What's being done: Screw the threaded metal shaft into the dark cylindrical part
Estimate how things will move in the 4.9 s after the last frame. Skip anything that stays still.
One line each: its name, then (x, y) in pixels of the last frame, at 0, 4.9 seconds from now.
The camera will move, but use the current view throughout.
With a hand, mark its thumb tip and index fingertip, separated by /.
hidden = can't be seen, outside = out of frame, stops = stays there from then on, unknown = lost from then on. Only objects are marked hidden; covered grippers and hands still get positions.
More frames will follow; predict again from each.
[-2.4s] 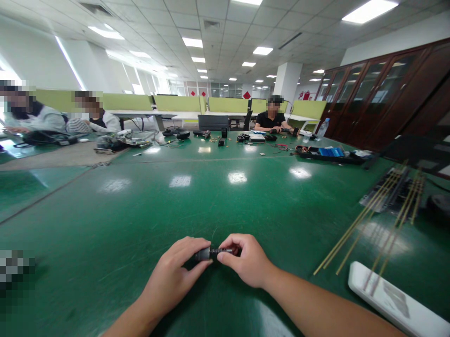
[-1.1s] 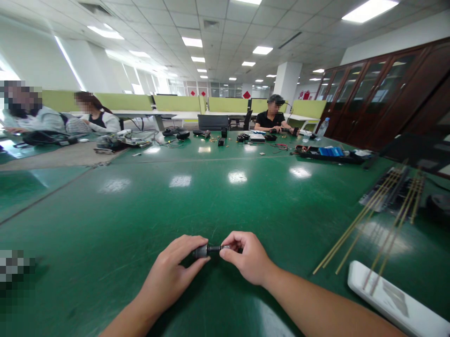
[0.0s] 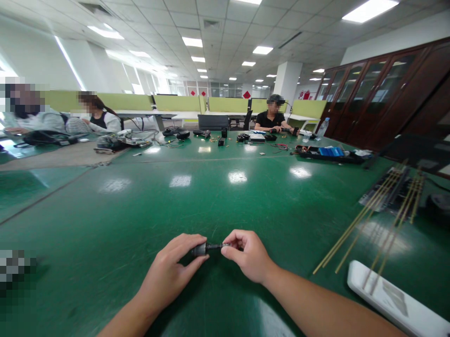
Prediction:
right hand: (223, 250)/(224, 249) (218, 282)/(210, 274)

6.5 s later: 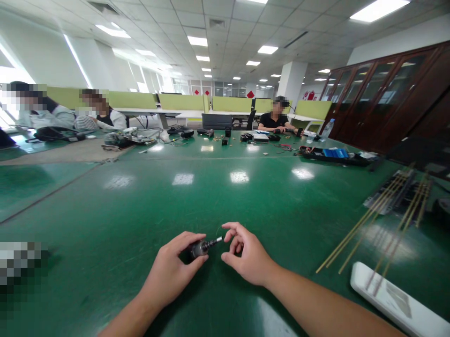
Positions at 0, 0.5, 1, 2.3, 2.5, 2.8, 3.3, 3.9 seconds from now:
dark cylindrical part with metal shaft: (205, 246) (211, 253) (214, 257) (213, 258) (213, 258) (211, 256) (209, 254) (207, 250)
left hand: (204, 254)/(206, 238) (207, 260)/(211, 247) (210, 263)/(216, 249) (207, 263)/(214, 249) (207, 263)/(214, 248) (206, 262)/(212, 248) (204, 260)/(210, 245) (201, 258)/(206, 243)
right hand: (225, 257)/(223, 229) (222, 262)/(219, 245) (220, 261)/(217, 254) (220, 260)/(219, 256) (221, 260)/(219, 256) (222, 259)/(220, 255) (224, 256)/(222, 253) (225, 251)/(225, 250)

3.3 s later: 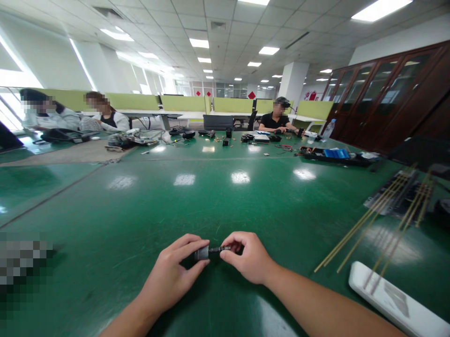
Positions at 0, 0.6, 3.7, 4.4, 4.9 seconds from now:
right hand: (223, 254)/(222, 251) (224, 249)/(225, 248) (221, 272)/(213, 271) (220, 278)/(212, 274) (219, 282)/(211, 275)

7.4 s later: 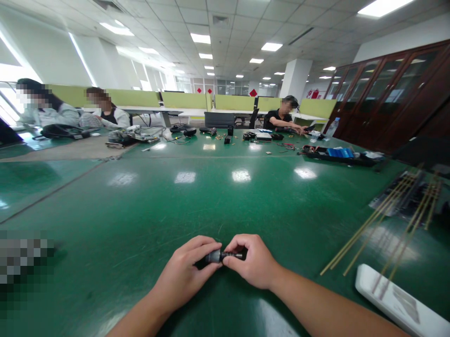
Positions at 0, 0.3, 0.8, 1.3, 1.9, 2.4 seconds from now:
dark cylindrical part with metal shaft: (221, 256) (220, 255) (219, 254) (217, 252) (214, 249) (213, 246)
left hand: (216, 261)/(223, 247) (216, 261)/(223, 247) (215, 260)/(222, 247) (212, 258)/(219, 244) (210, 255)/(216, 241) (207, 252)/(212, 238)
right hand: (226, 259)/(226, 258) (226, 260)/(226, 258) (226, 259)/(226, 258) (227, 256)/(227, 255) (228, 253)/(229, 253) (229, 251)/(230, 250)

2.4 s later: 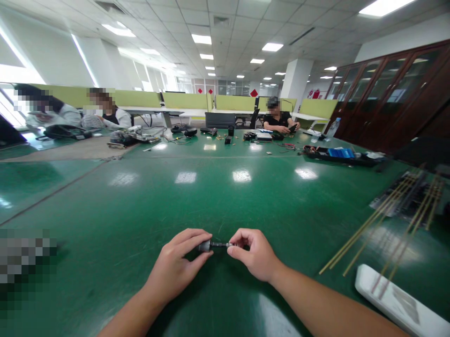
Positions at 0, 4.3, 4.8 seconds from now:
right hand: (228, 250)/(230, 249) (227, 271)/(219, 265) (226, 262)/(223, 253)

